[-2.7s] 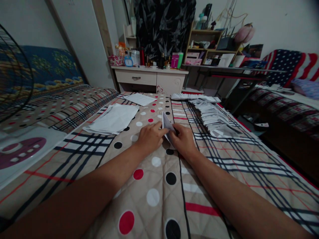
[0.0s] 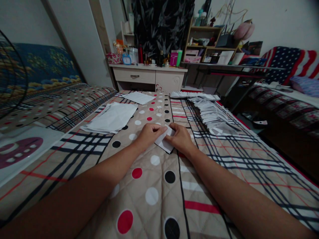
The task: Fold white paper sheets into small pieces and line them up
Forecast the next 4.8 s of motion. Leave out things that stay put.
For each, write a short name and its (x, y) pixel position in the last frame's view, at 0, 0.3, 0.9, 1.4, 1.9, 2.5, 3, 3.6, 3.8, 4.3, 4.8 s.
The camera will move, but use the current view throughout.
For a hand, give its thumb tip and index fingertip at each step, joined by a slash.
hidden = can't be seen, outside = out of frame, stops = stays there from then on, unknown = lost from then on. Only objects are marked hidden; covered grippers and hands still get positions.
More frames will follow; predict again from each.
folded white paper: (165, 141) (166, 139) (169, 144) (164, 130) (164, 121) (158, 136) (163, 131) (163, 131) (162, 130) (164, 135) (166, 136)
left hand: (169, 128)/(166, 134) (168, 132)/(166, 134) (172, 138)/(159, 141) (165, 125)/(156, 118) (160, 122)/(154, 119) (159, 126)/(155, 125) (165, 130)/(164, 121) (164, 125)/(163, 120) (162, 123)/(161, 120) (165, 127)/(165, 124) (166, 130)/(170, 128)
right hand: (163, 134)/(168, 135) (168, 129)/(168, 127) (168, 124)/(172, 135) (164, 129)/(166, 128) (176, 118)/(171, 130) (162, 132)/(163, 132) (168, 125)/(170, 131) (168, 126)/(169, 131) (166, 127)/(169, 133) (165, 128)/(169, 132) (172, 122)/(174, 131)

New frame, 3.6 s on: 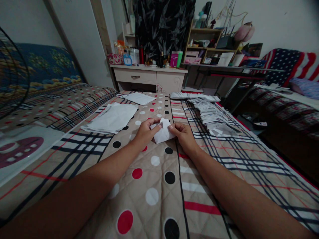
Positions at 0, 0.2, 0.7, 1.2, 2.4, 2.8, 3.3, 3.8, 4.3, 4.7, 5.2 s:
folded white paper: (163, 131) (162, 131) (165, 136) (166, 136) (162, 129) (161, 123) (163, 130) (160, 138) (160, 139) (159, 142) (159, 141)
left hand: (164, 126)/(163, 120) (162, 123)/(162, 120) (166, 128)/(165, 125) (166, 131)/(170, 129) (167, 128)/(162, 127) (163, 121)/(160, 122) (168, 128)/(164, 127) (162, 122)/(158, 132) (164, 133)/(165, 124) (158, 142)/(158, 140) (151, 145)/(154, 139)
right hand: (168, 127)/(170, 132) (167, 127)/(169, 134) (165, 129)/(169, 133) (173, 123)/(174, 132) (166, 127)/(168, 130) (159, 135)/(163, 132) (166, 126)/(168, 130) (161, 133)/(164, 131) (162, 135)/(166, 131) (164, 142)/(164, 140) (168, 141)/(167, 139)

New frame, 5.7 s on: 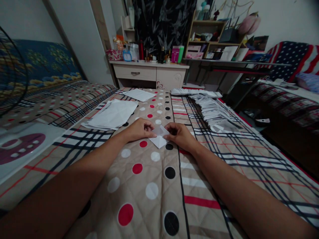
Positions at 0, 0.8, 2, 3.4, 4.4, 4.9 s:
folded white paper: (159, 137) (159, 136) (160, 131) (162, 127) (163, 129) (165, 128)
left hand: (157, 137)/(154, 133) (148, 137)/(152, 138) (152, 133)/(157, 135) (157, 122)/(154, 121) (161, 135)/(158, 133) (163, 129)/(157, 130)
right hand: (164, 137)/(163, 133) (168, 139)/(165, 139) (170, 136)/(168, 137) (167, 130)/(170, 129) (169, 130)/(171, 131) (170, 129)/(171, 131)

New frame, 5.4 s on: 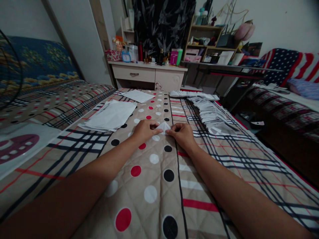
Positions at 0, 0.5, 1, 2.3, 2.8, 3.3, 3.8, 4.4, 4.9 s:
folded white paper: (163, 128) (163, 129) (160, 132) (159, 128) (159, 126) (168, 117) (160, 119) (163, 118) (160, 122)
left hand: (162, 131)/(161, 128) (165, 130)/(164, 128) (166, 129)/(160, 131) (160, 120)/(154, 128) (158, 117)/(147, 127) (140, 106)/(141, 118) (163, 121)/(161, 127) (149, 110)/(152, 112) (158, 119)/(158, 116)
right hand: (167, 131)/(171, 134) (166, 130)/(170, 132) (164, 132)/(168, 134) (161, 127)/(164, 134) (162, 128)/(164, 137) (173, 120)/(172, 129) (164, 124)/(166, 131) (168, 122)/(168, 130) (164, 125)/(162, 134)

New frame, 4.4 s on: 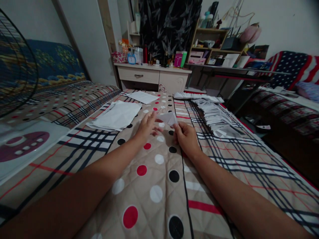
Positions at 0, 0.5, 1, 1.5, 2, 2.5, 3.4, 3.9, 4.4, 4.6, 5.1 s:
folded white paper: (168, 119) (165, 123) (164, 126) (164, 127) (166, 124) (170, 123) (177, 125) (176, 126) (172, 124) (173, 126) (174, 129)
left hand: (155, 111)/(157, 113) (163, 120)/(163, 117) (164, 128)/(164, 116) (164, 126)/(162, 114) (164, 119)/(162, 116) (169, 117)/(172, 114) (172, 125)/(179, 113) (171, 132)/(173, 130) (174, 128)/(167, 129) (176, 131)/(169, 131) (177, 129)/(175, 124)
right hand: (173, 123)/(173, 131) (169, 126)/(167, 135) (168, 129)/(169, 136) (170, 126)/(169, 130) (172, 126)/(173, 124) (174, 123)/(173, 126) (177, 124)/(177, 122) (179, 124)/(180, 125) (176, 121)/(176, 123) (174, 124)/(176, 125) (176, 125)/(180, 128)

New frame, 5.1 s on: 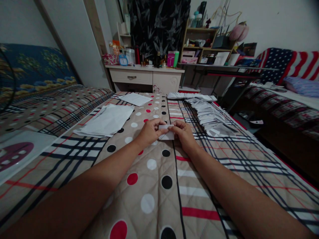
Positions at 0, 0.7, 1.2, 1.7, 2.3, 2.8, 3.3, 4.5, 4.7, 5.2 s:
folded white paper: (166, 131) (164, 123) (162, 128) (163, 127) (164, 129) (166, 127) (164, 127) (161, 129) (162, 129) (164, 130)
left hand: (169, 131)/(167, 126) (171, 127)/(166, 124) (161, 117)/(161, 126) (164, 122)/(162, 126) (164, 122)/(165, 122) (166, 123)/(169, 123) (164, 126)/(165, 126) (148, 129)/(153, 132) (156, 135)/(153, 132) (160, 132)/(155, 130)
right hand: (169, 127)/(172, 130) (169, 125)/(172, 131) (162, 133)/(168, 140) (163, 128)/(165, 133) (168, 126)/(169, 126) (169, 124)/(166, 125) (168, 127)/(165, 127) (166, 132)/(169, 132) (168, 132)/(169, 133) (168, 131)/(173, 133)

